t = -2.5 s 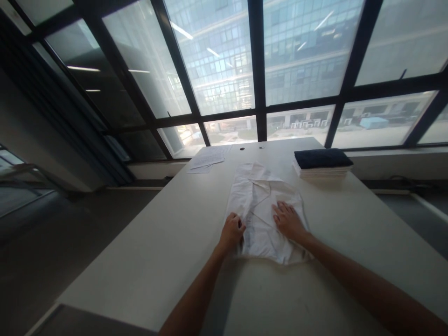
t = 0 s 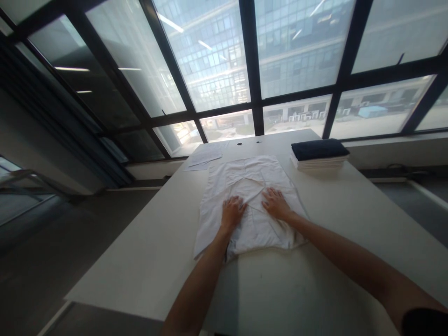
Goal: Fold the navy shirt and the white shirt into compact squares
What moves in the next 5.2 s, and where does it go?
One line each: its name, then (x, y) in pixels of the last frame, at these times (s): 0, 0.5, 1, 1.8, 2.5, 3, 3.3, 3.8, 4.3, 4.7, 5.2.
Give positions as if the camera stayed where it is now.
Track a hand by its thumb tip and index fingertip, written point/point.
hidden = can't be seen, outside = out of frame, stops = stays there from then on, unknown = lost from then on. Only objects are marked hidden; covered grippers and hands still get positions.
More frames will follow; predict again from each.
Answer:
right hand: (262, 204)/(263, 195) (263, 192)/(262, 194) (346, 187)/(345, 184) (350, 180)/(351, 175) (271, 236)/(263, 226) (259, 220)/(252, 216) (259, 224)/(252, 210) (256, 221)/(255, 208) (270, 210)/(270, 198) stops

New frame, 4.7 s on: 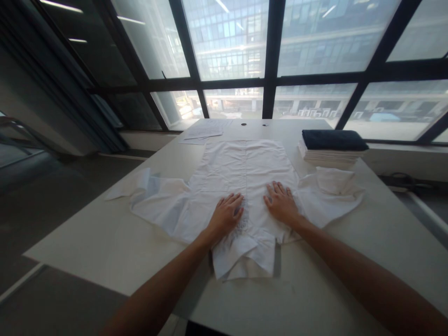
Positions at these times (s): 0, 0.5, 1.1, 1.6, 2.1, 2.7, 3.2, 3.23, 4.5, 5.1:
left hand: (241, 209)/(244, 197) (244, 206)/(246, 195) (251, 214)/(254, 200) (249, 213)/(252, 198) (246, 212)/(249, 197) (224, 197)/(222, 186) (224, 195)/(220, 186) (226, 196)/(222, 187) (240, 205)/(244, 194) (236, 210)/(242, 200)
right hand: (266, 197)/(267, 185) (268, 198)/(269, 187) (253, 207)/(253, 192) (271, 194)/(271, 183) (250, 209)/(249, 194) (269, 198)/(271, 185) (272, 196)/(274, 184) (272, 196)/(275, 184) (262, 205)/(259, 193) (265, 210)/(259, 198)

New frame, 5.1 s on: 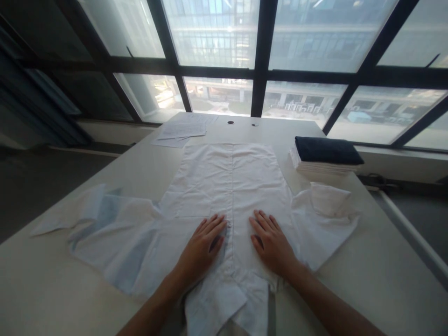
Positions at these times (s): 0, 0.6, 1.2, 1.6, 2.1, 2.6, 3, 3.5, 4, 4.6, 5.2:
right hand: (255, 235)/(248, 218) (254, 227)/(249, 215) (258, 233)/(250, 220) (258, 232)/(250, 219) (257, 230)/(251, 219) (234, 237)/(230, 215) (266, 208)/(266, 195) (267, 209)/(267, 197) (244, 231)/(242, 211) (267, 214)/(266, 198) (243, 204)/(239, 187)

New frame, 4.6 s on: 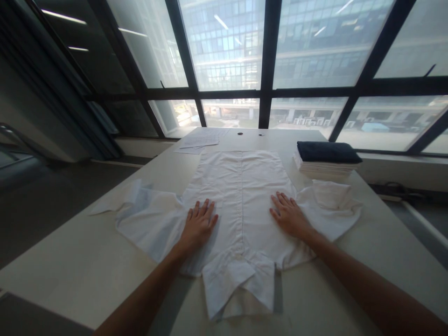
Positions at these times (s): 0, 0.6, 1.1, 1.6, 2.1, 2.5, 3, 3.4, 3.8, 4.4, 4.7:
white collared shirt: (242, 205) (242, 206) (242, 207) (242, 206) (242, 207) (244, 222) stops
left hand: (215, 216)/(214, 203) (242, 194)/(245, 185) (242, 193)/(243, 184) (221, 183)/(218, 176) (209, 181)/(206, 175) (210, 190)/(207, 182) (243, 181)/(246, 172) (243, 180)/(246, 172) (238, 178)/(237, 171) (211, 174)/(207, 168) (217, 172)/(216, 166)
right hand: (272, 209)/(272, 196) (251, 199)/(247, 185) (266, 181)/(270, 173) (270, 179)/(275, 172) (271, 180)/(275, 173) (274, 190)/(277, 181) (245, 177)/(242, 169) (246, 179)/(245, 171) (253, 176)/(256, 169) (276, 171)/(279, 166) (273, 170)/(273, 163)

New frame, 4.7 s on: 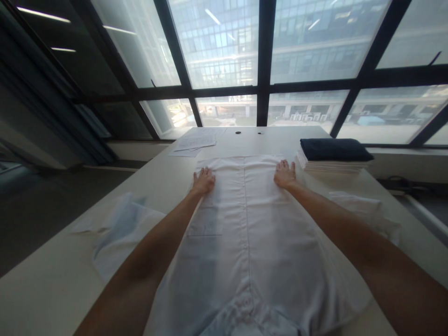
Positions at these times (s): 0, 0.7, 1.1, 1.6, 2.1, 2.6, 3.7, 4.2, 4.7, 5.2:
white collared shirt: (246, 231) (249, 240) (248, 242) (248, 240) (249, 243) (249, 240) (247, 231) (247, 228) (247, 231) (247, 213)
left hand: (215, 176)/(214, 170) (225, 166)/(224, 161) (212, 164)/(211, 159) (243, 164)/(245, 159) (214, 162)/(213, 157) (213, 160)/(211, 156) (224, 198)/(225, 188) (216, 206)/(216, 194) (214, 229)/(214, 213) (219, 218)/(221, 203)
right hand: (276, 172)/(276, 164) (260, 164)/(262, 158) (269, 161)/(271, 155) (243, 166)/(241, 160) (269, 159)/(271, 153) (272, 156)/(273, 151) (258, 190)/(260, 181) (275, 195)/(278, 184) (276, 216)/(274, 201) (275, 216)/(277, 201)

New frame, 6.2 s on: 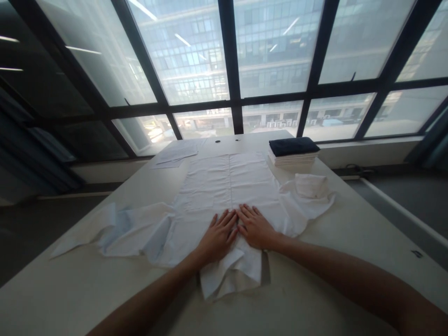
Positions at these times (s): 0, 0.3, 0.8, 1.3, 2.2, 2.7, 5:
right hand: (238, 227)/(235, 210) (245, 230)/(239, 213) (275, 205)/(267, 197) (313, 182)/(314, 188) (294, 187)/(287, 186) (313, 176)/(310, 176) (282, 213)/(277, 196)

